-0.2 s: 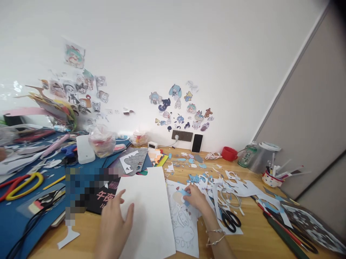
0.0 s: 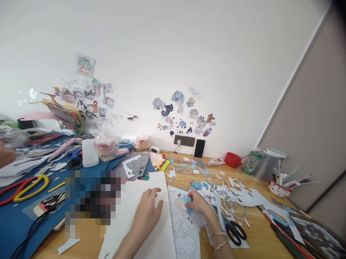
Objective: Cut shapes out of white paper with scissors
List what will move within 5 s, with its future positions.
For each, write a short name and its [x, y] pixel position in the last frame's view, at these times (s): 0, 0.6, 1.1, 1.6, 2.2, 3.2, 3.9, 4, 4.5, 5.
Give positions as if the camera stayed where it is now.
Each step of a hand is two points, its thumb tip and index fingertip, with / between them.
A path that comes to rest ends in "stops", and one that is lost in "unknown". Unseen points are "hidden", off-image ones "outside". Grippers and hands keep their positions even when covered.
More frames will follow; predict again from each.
rounded light blue paper cutout: [187, 200] [184, 197] [187, 193] [188, 192] [182, 196] [187, 190] [172, 180] [172, 180] [173, 181] [173, 183]
left hand: [159, 199]/[160, 192] [184, 200]/[183, 195] [184, 201]/[184, 197] [185, 205]/[185, 199] [185, 206]/[185, 200] [182, 196]/[183, 193] [171, 180]/[172, 180] stops
right hand: [184, 198]/[186, 198] [184, 192]/[184, 194] [188, 187]/[188, 187] [186, 189]/[187, 186] [179, 200]/[179, 198] [187, 182]/[187, 181] [191, 191]/[193, 188] [191, 190]/[193, 187] [194, 183]/[195, 181] [192, 181]/[192, 181]

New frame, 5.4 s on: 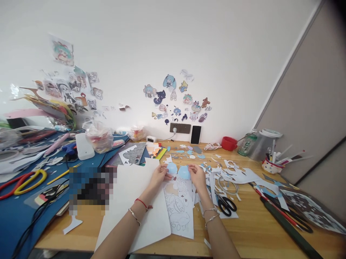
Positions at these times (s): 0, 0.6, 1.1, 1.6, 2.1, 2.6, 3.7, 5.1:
light blue hair-shaped paper cutout: [184, 172] [181, 173] [177, 171] stops
left hand: [169, 167]/[170, 166] [174, 170]/[174, 169] [172, 169]/[173, 169] [171, 168]/[171, 165] [175, 171]/[176, 170] stops
right hand: [188, 165]/[188, 165] [183, 165]/[183, 166] [180, 167]/[180, 168] [183, 166]/[183, 166] [176, 169]/[176, 168] [182, 166]/[183, 163] [181, 166]/[181, 165] [180, 167]/[180, 168]

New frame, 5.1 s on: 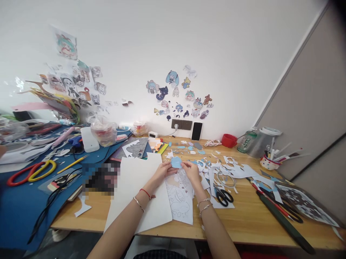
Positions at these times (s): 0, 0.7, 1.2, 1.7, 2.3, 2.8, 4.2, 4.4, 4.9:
rounded light blue paper cutout: [176, 163] [176, 162] [169, 158] [168, 158] [168, 158] [170, 160] [176, 163] stops
light blue hair-shaped paper cutout: [177, 163] [177, 162] [183, 170] hidden hidden hidden hidden hidden hidden
peach face-shaped paper cutout: [172, 181] [172, 181] [172, 181] [174, 180] [174, 171] [180, 165] stops
left hand: [174, 162]/[177, 162] [173, 161]/[175, 160] [166, 157]/[166, 154] [166, 157]/[166, 155] [165, 157]/[165, 155] [167, 158]/[167, 157] [176, 166]/[178, 166] [176, 166]/[178, 166] [174, 164]/[175, 164]
right hand: [181, 161]/[181, 162] [182, 162]/[182, 162] [184, 168]/[185, 165] [171, 178]/[173, 177] [174, 168]/[174, 168] [182, 160]/[180, 161] [180, 161]/[180, 161] [180, 160]/[180, 161] [181, 160]/[181, 157]

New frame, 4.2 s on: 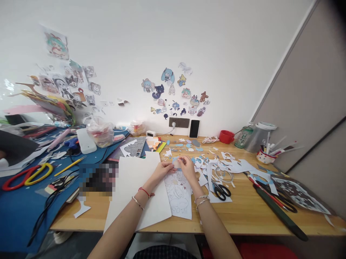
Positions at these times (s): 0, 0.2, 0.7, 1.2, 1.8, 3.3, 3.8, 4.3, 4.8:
rounded light blue paper cutout: [175, 161] [175, 161] [174, 159] [175, 158] [170, 158] [171, 159] [167, 157] [168, 157] [172, 166]
peach face-shaped paper cutout: [177, 163] [177, 164] [176, 162] [176, 162] [173, 160] [179, 163] [188, 162] hidden hidden
left hand: [175, 164]/[176, 164] [175, 164]/[176, 164] [172, 162]/[174, 162] [173, 162]/[174, 162] [170, 160]/[171, 159] [170, 159]/[171, 158] [166, 158]/[165, 157] [166, 158]/[165, 156] [168, 159]/[168, 157]
right hand: [178, 158]/[178, 158] [178, 158]/[178, 159] [179, 158]/[179, 155] [178, 159]/[178, 158] [173, 180]/[174, 179] [183, 158]/[183, 156] [186, 159]/[185, 158] [181, 166]/[181, 166] [177, 165]/[177, 163]

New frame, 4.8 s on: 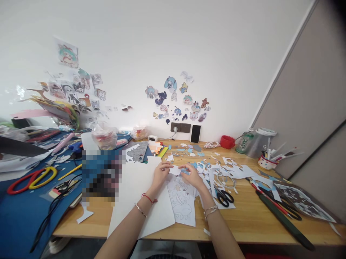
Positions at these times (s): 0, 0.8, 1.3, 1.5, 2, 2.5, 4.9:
left hand: [170, 164]/[170, 161] [170, 165]/[169, 165] [152, 166]/[150, 162] [131, 181]/[131, 176] [117, 195]/[115, 187] [122, 195]/[120, 187] unknown
right hand: [179, 170]/[179, 168] [183, 164]/[182, 165] [205, 158]/[202, 160] [196, 176]/[194, 176] [184, 179]/[184, 178] [189, 169]/[190, 169] [183, 181]/[180, 179]

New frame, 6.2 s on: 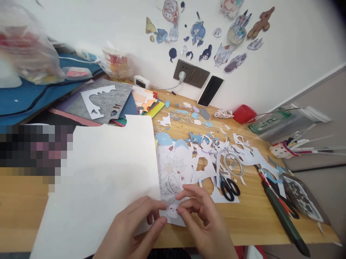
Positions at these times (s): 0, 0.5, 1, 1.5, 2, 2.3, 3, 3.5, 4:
small white paper face template: [173, 210] [168, 215] [156, 214] [165, 220] [166, 220] [164, 218] [166, 220] hidden hidden
left hand: [163, 217]/[167, 213] [164, 216]/[170, 224] [154, 214]/[155, 224] [160, 223]/[168, 223] [160, 222]/[172, 219] [160, 221]/[171, 209] [160, 225]/[169, 212] [158, 222]/[166, 221] [159, 219]/[166, 220]
right hand: [181, 207]/[182, 190] [174, 219]/[173, 210] [177, 209]/[170, 194] [172, 219]/[170, 217] [167, 220]/[166, 221] [172, 217]/[170, 222] [170, 230]/[173, 222] [189, 189]/[191, 197] [178, 195]/[179, 188]

